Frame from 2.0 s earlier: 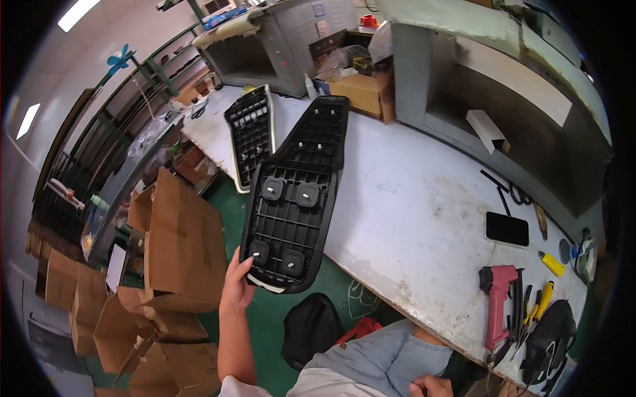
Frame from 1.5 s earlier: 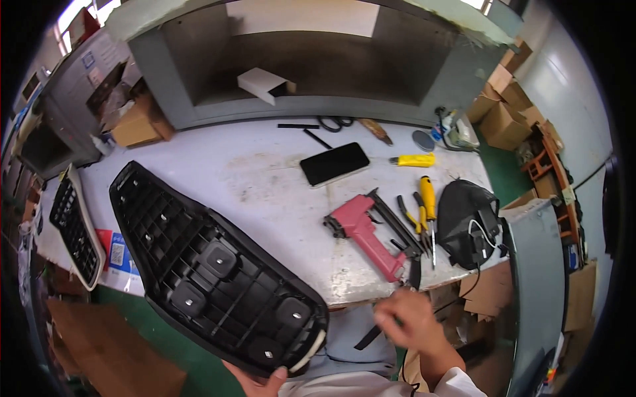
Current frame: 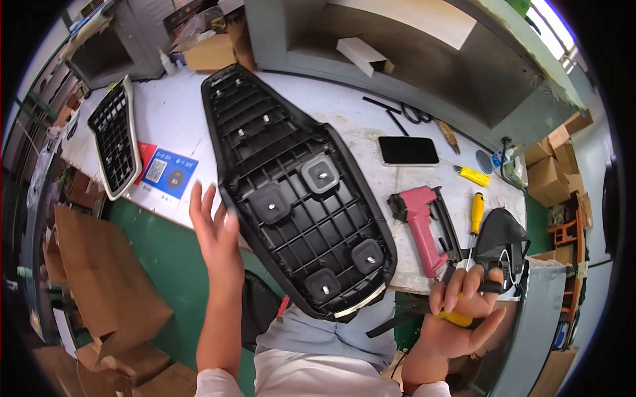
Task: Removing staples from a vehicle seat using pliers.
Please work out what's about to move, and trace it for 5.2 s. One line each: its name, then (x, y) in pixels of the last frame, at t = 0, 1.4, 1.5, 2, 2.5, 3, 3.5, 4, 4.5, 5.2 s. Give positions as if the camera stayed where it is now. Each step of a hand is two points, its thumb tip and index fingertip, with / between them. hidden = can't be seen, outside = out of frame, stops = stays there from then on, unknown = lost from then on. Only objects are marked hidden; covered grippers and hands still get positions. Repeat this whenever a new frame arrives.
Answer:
black vehicle seat: (295, 197) (295, 197) (295, 197) (295, 197) (295, 222) (303, 213) (298, 218) (296, 228) (300, 228) (303, 220)
yellow and black pliers: (452, 310) (427, 257) (427, 257) (515, 261) (445, 301) (398, 327) (399, 347) (445, 289) (445, 274) (402, 336)
pink pneumatic staple gun: (424, 228) (418, 211) (419, 208) (445, 207) stops
left hand: (231, 214)/(199, 185) (285, 174)/(285, 161) (281, 177)/(282, 164) (216, 229)/(147, 213) (362, 298)/(348, 264) (374, 287)/(351, 256) (348, 288)/(346, 264) (357, 301)/(347, 275) (365, 295)/(344, 267) (373, 293)/(345, 261)
right hand: (508, 311)/(495, 265) (402, 239)/(417, 226) (403, 239)/(419, 223) (502, 260)/(521, 253) (477, 325)/(467, 294) (375, 389)/(385, 376) (417, 374)/(429, 350) (492, 300)/(473, 280) (511, 265)/(488, 251) (398, 396)/(404, 382)

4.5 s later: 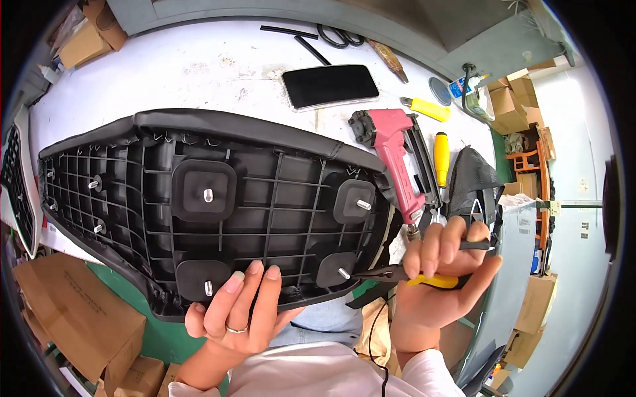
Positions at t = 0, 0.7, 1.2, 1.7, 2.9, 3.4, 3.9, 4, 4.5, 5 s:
black vehicle seat: (219, 210) (219, 202) (221, 198) (220, 204) (222, 206) (217, 216) (196, 197) (192, 198) (194, 192) (194, 203)
yellow and black pliers: (407, 276) (364, 329) (369, 350) (395, 287) (397, 288) (394, 280) (395, 222) (388, 215) (384, 226) (384, 226)
yellow-handled screwdriver: (441, 172) (441, 172) (441, 172) (441, 172) (441, 172) (441, 172) (441, 172) (441, 172) (450, 145) (409, 383)
left hand: (302, 302)/(266, 272) (311, 302)/(264, 268) (298, 299)/(275, 268) (307, 301)/(274, 268) (313, 302)/(274, 273) (311, 311)/(265, 277) (282, 303)/(229, 270) (279, 302)/(227, 270) (281, 300)/(230, 269) (285, 298)/(238, 271)
right hand: (503, 261)/(471, 241) outside/(372, 388) (431, 391)/(422, 361) (469, 297)/(440, 250) (473, 302)/(454, 263) (447, 261)/(433, 226) (385, 234)/(392, 198) (370, 219)/(406, 180) (445, 147)/(455, 137) outside

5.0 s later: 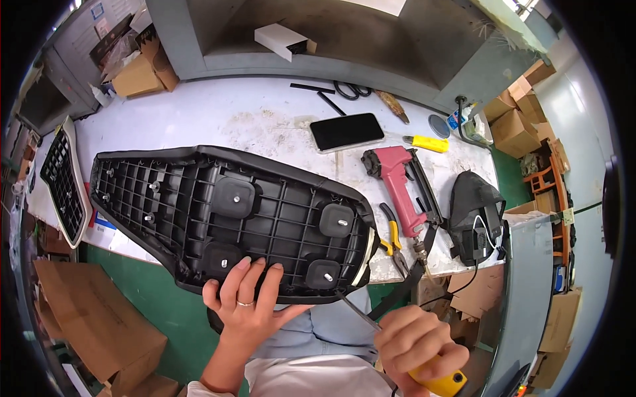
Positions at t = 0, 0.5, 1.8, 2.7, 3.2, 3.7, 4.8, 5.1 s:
yellow and black pliers: (393, 243) (393, 243) (393, 243) (395, 226) (402, 303) (376, 312) (349, 328) (344, 322)
yellow-handled screwdriver: (412, 357) (402, 329) (457, 335) (437, 182) stops
right hand: outside/(427, 376) (413, 355)/(435, 317) (478, 363)/(483, 344) (392, 239)/(399, 232) (464, 321)/(449, 268) (418, 343)/(398, 304) (388, 373)/(379, 338) (378, 356)/(371, 315)

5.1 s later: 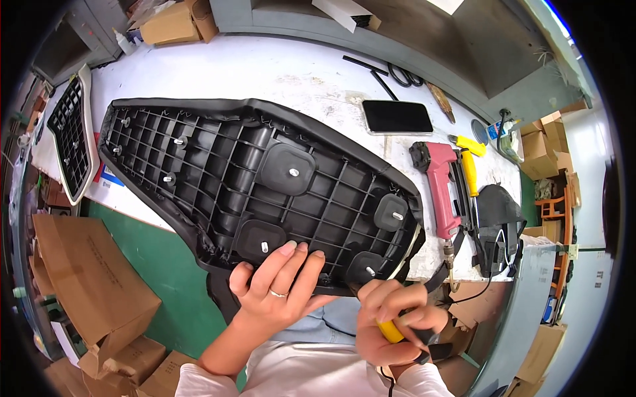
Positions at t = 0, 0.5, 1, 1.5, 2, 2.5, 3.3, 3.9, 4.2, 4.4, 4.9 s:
black vehicle seat: (266, 198) (261, 196) (266, 186) (259, 190) (265, 193) (262, 191) (252, 194) (249, 193) stops
yellow and black pliers: (386, 320) (365, 335) (378, 361) (399, 309) (362, 330) (439, 344) (342, 317) (305, 355) (337, 317) (331, 322) (325, 363)
left hand: (339, 290)/(311, 258) (341, 290)/(313, 255) (297, 310)/(305, 287) (239, 235)/(225, 195) (212, 174)/(208, 126) (250, 167)/(243, 103) (249, 172)/(238, 104) unknown
right hand: (417, 357)/(415, 315) outside (418, 396)/(402, 365) (465, 343)/(474, 286) (378, 385)/(381, 352) (493, 369)/(469, 361) (387, 371)/(397, 324) outside/(312, 383) (402, 365)/(400, 310) (370, 379)/(359, 341) outside

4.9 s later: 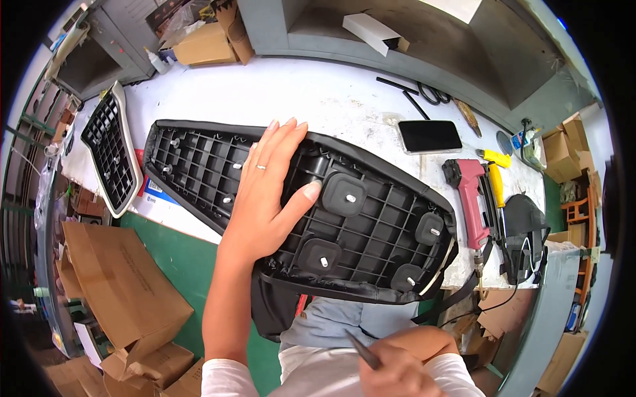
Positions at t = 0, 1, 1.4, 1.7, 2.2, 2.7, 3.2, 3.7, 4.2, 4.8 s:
black vehicle seat: (306, 210) (303, 211) (299, 211) (300, 210) (303, 212) (324, 218) (333, 216) (320, 210) (303, 209) (299, 210)
yellow and black pliers: (372, 361) (352, 327) (339, 336) (349, 333) (363, 362) (468, 323) (485, 272) (388, 354) (379, 324) (365, 360)
left hand: (310, 188)/(300, 129) (316, 191)/(304, 130) (312, 191)/(300, 130) (312, 191)/(301, 129) (324, 195)/(309, 131) (310, 196)/(300, 132) (315, 193)/(303, 128) stops
right hand: outside (359, 384)/(394, 352) (332, 390)/(324, 372) outside/(361, 370) (411, 394)/(394, 376) (497, 365)/(514, 319) (518, 296)/(524, 268) (440, 383)/(426, 358) (413, 369)/(405, 330) outside/(384, 381)

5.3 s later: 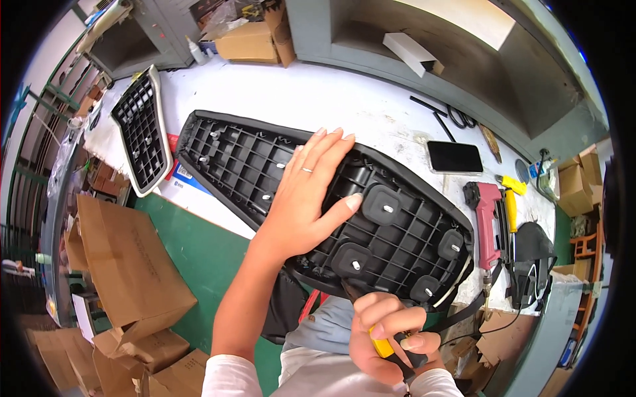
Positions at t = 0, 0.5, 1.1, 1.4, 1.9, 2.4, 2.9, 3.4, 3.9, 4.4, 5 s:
black vehicle seat: (328, 209) (321, 207) (317, 205) (314, 206) (309, 208) (324, 207) (324, 207) (322, 207) stops
yellow and black pliers: (376, 328) (375, 361) (367, 314) (358, 318) (380, 331) (350, 349) (371, 331) (369, 315) (362, 341) (372, 322) (363, 321)
right hand: (390, 389)/(412, 344) outside (399, 364)/(414, 312) (386, 375)/(387, 335) outside (351, 375)/(346, 343) (385, 389)/(395, 355) (376, 368)/(408, 313) outside/(391, 383) (389, 371)/(419, 332) (363, 377)/(414, 330)

